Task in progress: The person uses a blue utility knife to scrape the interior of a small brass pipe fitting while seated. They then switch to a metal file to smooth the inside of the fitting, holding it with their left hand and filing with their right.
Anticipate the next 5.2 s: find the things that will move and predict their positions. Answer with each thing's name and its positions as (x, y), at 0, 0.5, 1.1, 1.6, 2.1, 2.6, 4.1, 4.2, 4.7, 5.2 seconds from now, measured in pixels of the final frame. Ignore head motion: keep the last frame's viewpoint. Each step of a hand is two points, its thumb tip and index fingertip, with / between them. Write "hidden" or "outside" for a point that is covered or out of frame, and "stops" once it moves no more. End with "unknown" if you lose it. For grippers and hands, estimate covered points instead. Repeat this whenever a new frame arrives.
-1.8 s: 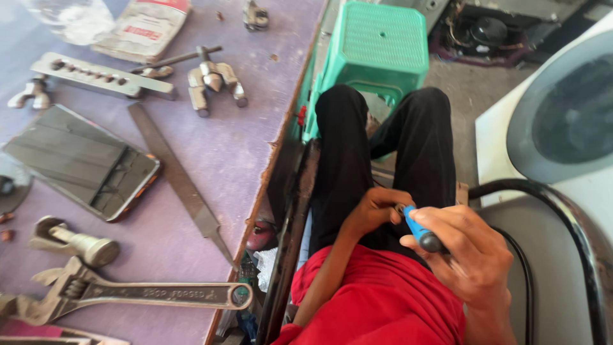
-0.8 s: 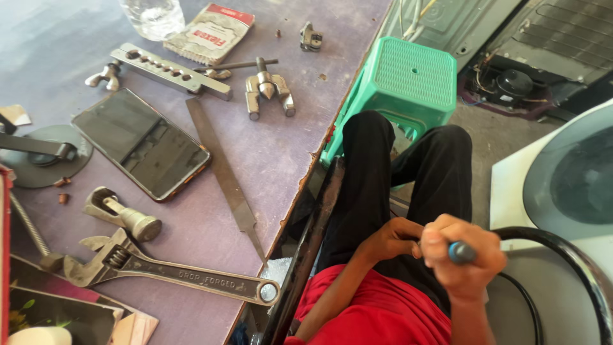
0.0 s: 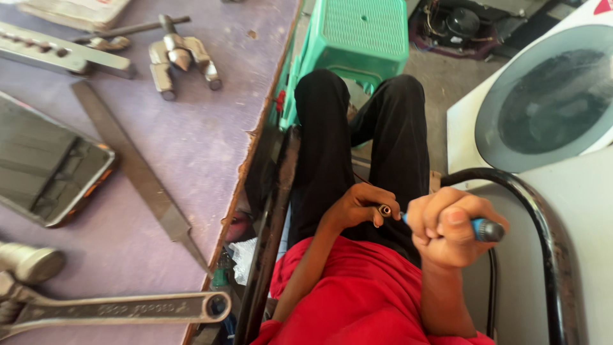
blue-handled deburring tool: (455, 225) (442, 216) (446, 213) (454, 216) (479, 258) (524, 256) (540, 267) (536, 261) (539, 267) (543, 282)
brass fitting on copper tube: (384, 210) (392, 212) (387, 213) (388, 218) hidden hidden (446, 243) (443, 243) (445, 245) (437, 247)
left hand: (384, 226)/(394, 216) (389, 225)/(406, 214) (386, 229)/(397, 221) (390, 228)/(398, 221) (395, 214)/(391, 213) (404, 243)/(404, 239) (449, 255)/(449, 248) (448, 255)/(448, 248) (447, 260)/(439, 251) (450, 256)/(441, 246)
right hand: (457, 213)/(449, 228) (445, 203)/(441, 220) (445, 192)/(441, 214) (437, 202)/(431, 217) (450, 262)/(450, 263) (522, 257)/(490, 254) (553, 259)/(531, 266) (547, 244)/(531, 257) (548, 251)/(525, 259) (554, 275)/(527, 280)

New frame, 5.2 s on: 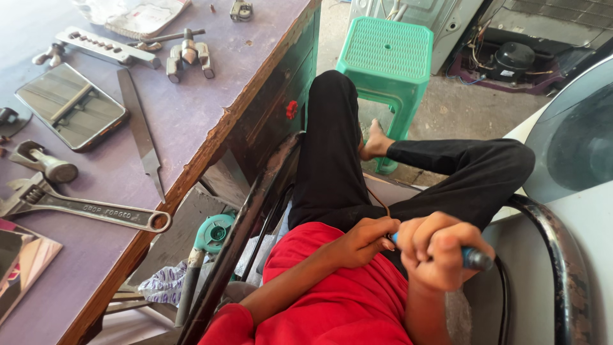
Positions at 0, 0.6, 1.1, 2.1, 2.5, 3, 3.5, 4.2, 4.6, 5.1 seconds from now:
blue-handled deburring tool: (444, 250) (446, 238) (436, 236) (422, 249) (424, 244) (437, 236) (417, 228) (28, 135) stops
brass fitting on copper tube: (389, 237) (391, 233) (389, 230) (389, 227) (391, 228) (390, 228) (381, 211) (377, 206) (379, 205) (388, 212)
flat metal file: (140, 129) (140, 129) (140, 129) (140, 129) (140, 129) (140, 129) (140, 129) (140, 129) (107, 125) (286, 199)
left hand: (397, 244)/(397, 239) (392, 245)/(399, 237) (391, 236)/(398, 232) (397, 239)/(396, 226) (394, 239)/(395, 227) (390, 236)/(395, 229) (385, 227)/(386, 219) (378, 220)/(383, 213) (379, 219)/(386, 213) (392, 229)/(392, 220)
right hand: (448, 238)/(436, 251) (443, 214)/(436, 229) (435, 218)/(439, 224) (410, 234)/(413, 237) (393, 231)/(401, 236) (448, 213)/(449, 222) (391, 205)/(400, 195) (125, 184)/(37, 200) (146, 182)/(102, 182) (346, 130)/(347, 118)

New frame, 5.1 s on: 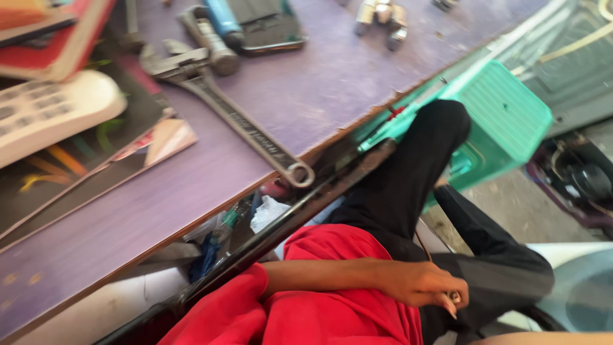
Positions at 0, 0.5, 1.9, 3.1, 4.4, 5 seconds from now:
brass fitting on copper tube: (454, 297) (468, 313) (462, 290) (463, 287) (467, 287) (467, 291)
flat metal file: (405, 240) outside (455, 316) (457, 310) (453, 324) (452, 325)
left hand: (451, 315)/(453, 306) (470, 321)/(469, 322) (459, 297)/(470, 292) (464, 299)/(483, 251) (467, 292)/(497, 282) (468, 294)/(495, 288)
right hand: (529, 229)/(551, 225) outside (453, 322)/(475, 290) (457, 310)/(477, 279) (452, 319)/(478, 285) (458, 307)/(478, 270)

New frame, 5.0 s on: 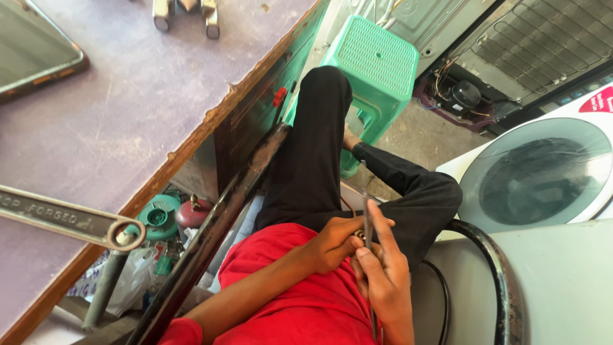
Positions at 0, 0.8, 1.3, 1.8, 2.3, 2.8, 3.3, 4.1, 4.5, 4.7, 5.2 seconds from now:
brass fitting on copper tube: (360, 236) (361, 234) (350, 223) (347, 221) (350, 223) (351, 224) (357, 228) (355, 226) (351, 224) stops
flat metal file: (370, 264) (369, 255) (453, 238) (420, 243) (367, 266) (364, 254) (369, 251) (365, 255) (360, 251) (361, 251) (365, 257)
left hand: (357, 241)/(385, 219) (358, 240)/(383, 217) (349, 228)/(375, 206) (346, 227)/(371, 204) (350, 227)/(373, 202) (350, 229)/(373, 203) (354, 235)/(378, 206) (354, 231)/(372, 203) (350, 228)/(371, 199) (349, 228)/(370, 198) (349, 230)/(357, 208)
right hand: (363, 250)/(372, 206) (362, 260)/(376, 215) (437, 252)/(453, 232) (417, 264)/(415, 240) (363, 261)/(371, 221) (359, 243)/(365, 210) (367, 244)/(372, 208) (366, 238)/(368, 204) (362, 240)/(365, 206) (363, 238)/(366, 204) (367, 242)/(371, 206)

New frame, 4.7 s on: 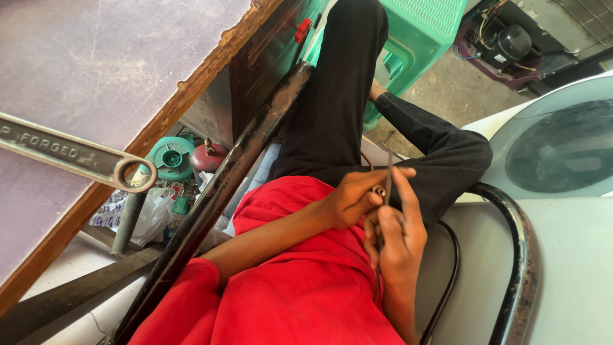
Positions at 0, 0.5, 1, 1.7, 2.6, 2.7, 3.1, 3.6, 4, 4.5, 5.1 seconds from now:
brass fitting on copper tube: (379, 192) (379, 190) (374, 187) (370, 182) (377, 195) (381, 195) (387, 190) (395, 197) (393, 194) (386, 190) (386, 188)
flat metal file: (384, 222) (389, 229) (391, 231) (377, 231) (386, 233) (388, 234) (389, 237) (397, 233) (394, 237) (390, 230) (389, 235)
left hand: (379, 196)/(406, 167) (377, 198)/(388, 176) (367, 191)/(366, 179) (361, 187)/(367, 176) (361, 186)/(381, 180) (360, 192)/(383, 178) (382, 197)/(383, 185) (390, 201)/(390, 191) (388, 198)/(388, 188) (383, 195)/(381, 185) (382, 196)/(381, 185)
right hand: (389, 210)/(397, 174) (394, 214)/(404, 176) (396, 222)/(403, 185) (381, 223)/(385, 187) (391, 226)/(396, 190) (392, 225)/(398, 189) (393, 231)/(398, 199) (399, 219)/(411, 188) (398, 216)/(410, 184) (391, 221)/(402, 185) (388, 228)/(399, 191)

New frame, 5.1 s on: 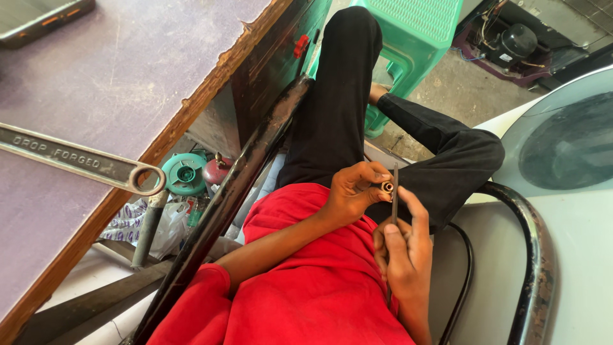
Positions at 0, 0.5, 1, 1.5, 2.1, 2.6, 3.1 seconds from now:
left hand: (384, 195)/(382, 184) (386, 197)/(384, 188) (385, 199)/(385, 189) (384, 196)/(382, 189) (370, 189)/(380, 180) (373, 181)/(374, 174) (382, 194)/(381, 182)
right hand: (391, 225)/(399, 188) (393, 221)/(403, 183) (395, 216)/(405, 179) (401, 216)/(410, 178) (393, 233)/(399, 195) (386, 226)/(392, 190) (390, 222)/(402, 185)

